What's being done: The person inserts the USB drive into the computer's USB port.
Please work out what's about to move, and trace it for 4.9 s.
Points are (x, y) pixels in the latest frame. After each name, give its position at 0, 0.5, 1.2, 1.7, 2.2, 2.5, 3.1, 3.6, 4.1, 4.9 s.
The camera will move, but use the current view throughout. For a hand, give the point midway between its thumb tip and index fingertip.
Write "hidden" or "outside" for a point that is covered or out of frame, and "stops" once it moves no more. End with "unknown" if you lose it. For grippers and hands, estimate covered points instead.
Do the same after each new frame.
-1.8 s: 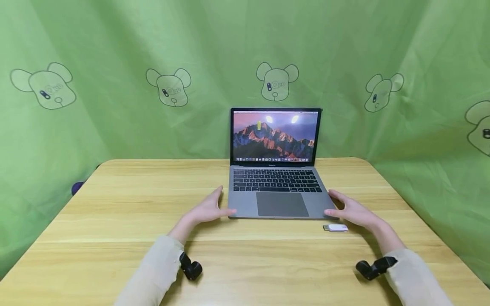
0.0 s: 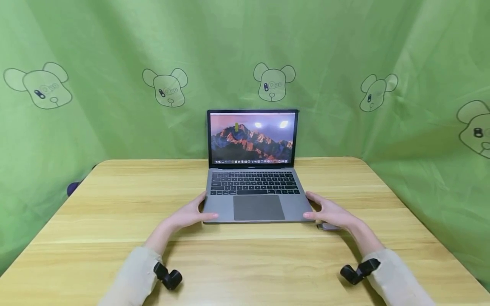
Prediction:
white USB drive: (328, 227) (328, 227) (328, 227) (328, 227) (328, 227) (328, 227) (328, 227) (328, 227) (328, 227) (346, 200)

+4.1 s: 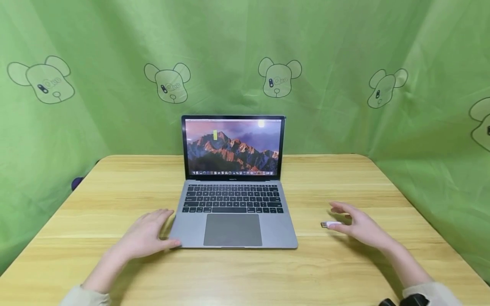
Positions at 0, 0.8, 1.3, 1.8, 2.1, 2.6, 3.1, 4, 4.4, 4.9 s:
white USB drive: (332, 224) (334, 224) (331, 218) (322, 206) (315, 199) (303, 195) (298, 193) stops
right hand: (340, 211) (344, 224) (342, 219) (334, 208) (327, 200) (315, 195) (310, 193) (307, 195) stops

